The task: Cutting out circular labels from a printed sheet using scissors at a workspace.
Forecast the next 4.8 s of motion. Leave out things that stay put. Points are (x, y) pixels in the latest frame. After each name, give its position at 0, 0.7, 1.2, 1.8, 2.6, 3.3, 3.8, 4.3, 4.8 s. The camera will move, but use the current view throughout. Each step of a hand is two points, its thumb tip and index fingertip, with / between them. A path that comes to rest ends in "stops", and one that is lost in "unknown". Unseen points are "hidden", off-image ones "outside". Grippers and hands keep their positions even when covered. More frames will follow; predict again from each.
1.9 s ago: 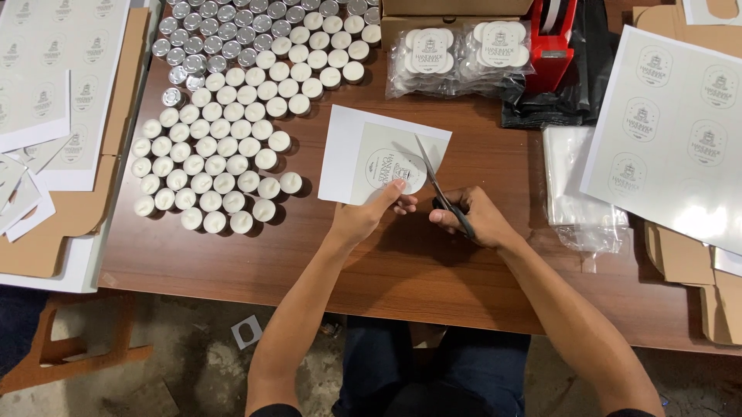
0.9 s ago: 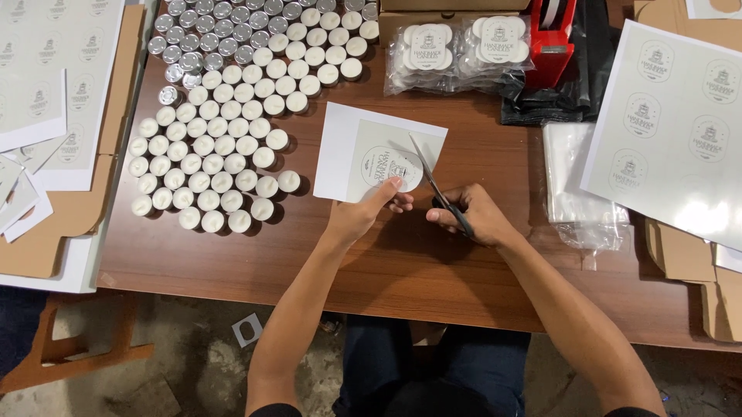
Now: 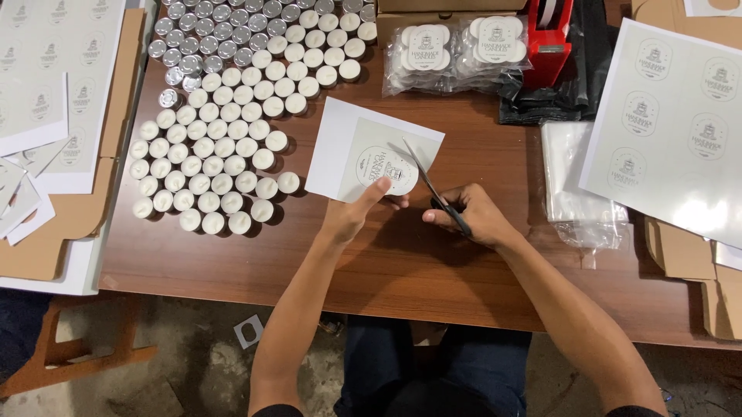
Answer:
left hand: (394, 187)/(401, 177) (399, 179)/(393, 161) (397, 179)/(390, 157) (396, 180)/(390, 158) (394, 184)/(390, 161) (394, 169)/(395, 171) (392, 172)/(392, 176) (394, 173)/(393, 177) (398, 177)/(397, 178)

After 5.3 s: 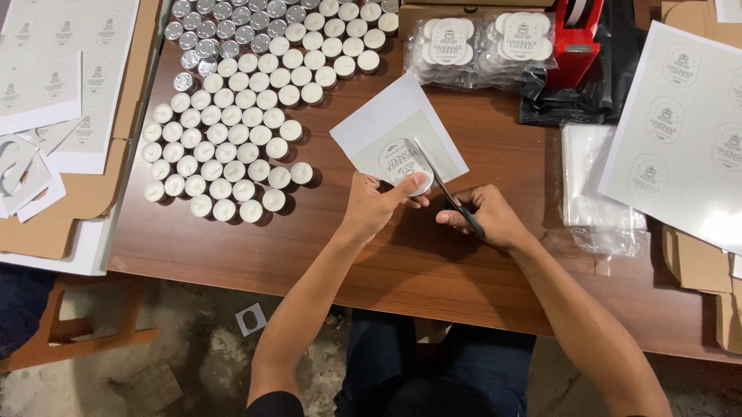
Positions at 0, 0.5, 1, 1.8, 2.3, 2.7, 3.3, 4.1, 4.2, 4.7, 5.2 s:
black-handled scissors: (446, 191) (447, 191) (448, 191) (450, 189) (454, 187) (450, 189) (463, 196) (463, 190) (457, 193) (453, 186) (460, 180)
paper piece with one printed label: (400, 146) (402, 147) (404, 150) (413, 154) (414, 154) (414, 153) (368, 129) (406, 149) (399, 146) (416, 154) (432, 170)
left hand: (425, 175)/(423, 177) (429, 177)/(427, 178) (429, 181)/(427, 180) (436, 186)/(436, 178) (435, 192)/(435, 184) (435, 191)/(433, 183) (399, 155)/(401, 162) (435, 184)/(432, 177) (431, 180)/(428, 174) (441, 189)/(433, 193) (452, 205)/(445, 208)
right hand: (433, 220)/(460, 230) (433, 217)/(459, 228) (435, 216)/(461, 228) (436, 214)/(459, 225) (445, 213)/(461, 228) (436, 212)/(458, 225) (451, 220)/(468, 239) (451, 208)/(463, 237) (450, 212)/(460, 238) (440, 209)/(467, 234) (448, 203)/(470, 221)

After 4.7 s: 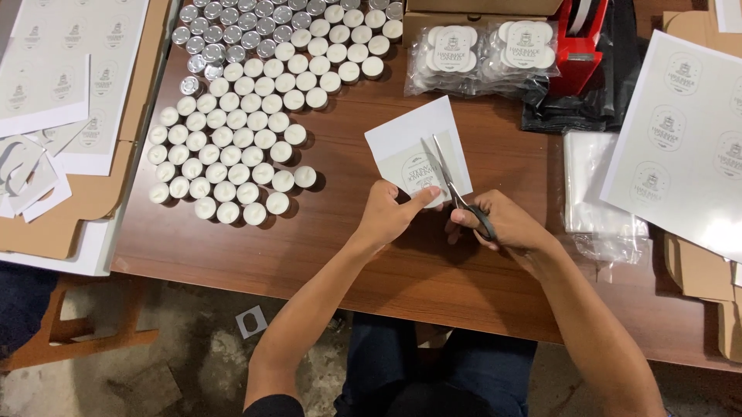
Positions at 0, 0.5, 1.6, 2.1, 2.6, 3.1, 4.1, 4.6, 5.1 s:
black-handled scissors: (454, 191) (462, 185) (493, 167) (477, 174) (441, 205) stops
paper piece with one printed label: (419, 159) (434, 174) (433, 181) (436, 182) (388, 158) (401, 166) stops
left hand: (443, 194)/(435, 198) (453, 209)/(447, 213) (453, 213)/(454, 212) (442, 193)/(440, 197) (407, 159)/(398, 158) (422, 174)/(410, 165) stops
right hand: (441, 214)/(468, 238) (449, 207)/(471, 226) (455, 184)/(465, 193) (442, 200)/(457, 200) (429, 228)/(443, 238) (430, 224)/(445, 236) stops

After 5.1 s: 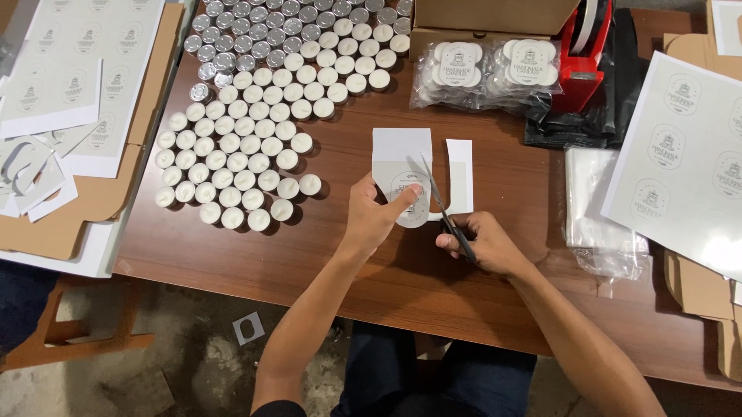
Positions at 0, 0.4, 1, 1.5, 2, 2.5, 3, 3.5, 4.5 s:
left hand: (422, 189)/(410, 180) (421, 188)/(410, 183) (420, 188)/(410, 181) (424, 180)/(414, 185) (423, 180)/(422, 192) (422, 182)/(422, 194) (421, 182)/(422, 194) (420, 186)/(420, 198) (420, 190)/(419, 201)

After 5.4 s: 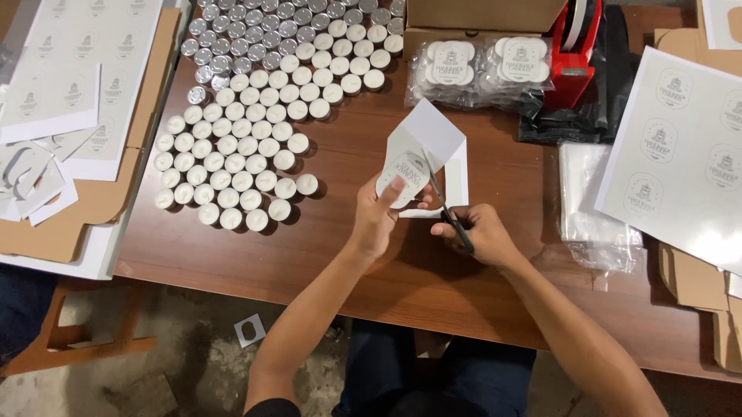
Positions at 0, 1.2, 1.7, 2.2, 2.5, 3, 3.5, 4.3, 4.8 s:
left hand: (407, 176)/(417, 181) (421, 183)/(420, 192) (419, 187)/(418, 193) (420, 190)/(417, 195) (421, 193)/(417, 197) (420, 196)/(417, 200) (418, 187)/(420, 194) (421, 179)/(421, 189) (421, 181)/(419, 187)

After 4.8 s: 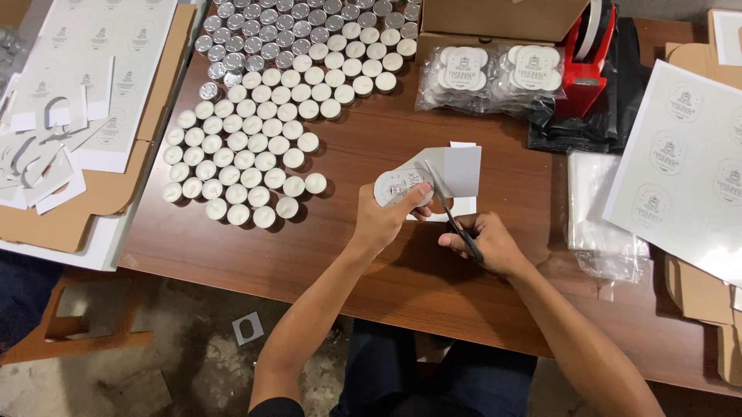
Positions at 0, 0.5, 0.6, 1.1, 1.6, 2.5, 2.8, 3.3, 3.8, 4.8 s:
paper piece with one printed label: (417, 181) (418, 182) (417, 184) (414, 188) (415, 191) (414, 190) (414, 190) (413, 193) (412, 196) (412, 186)

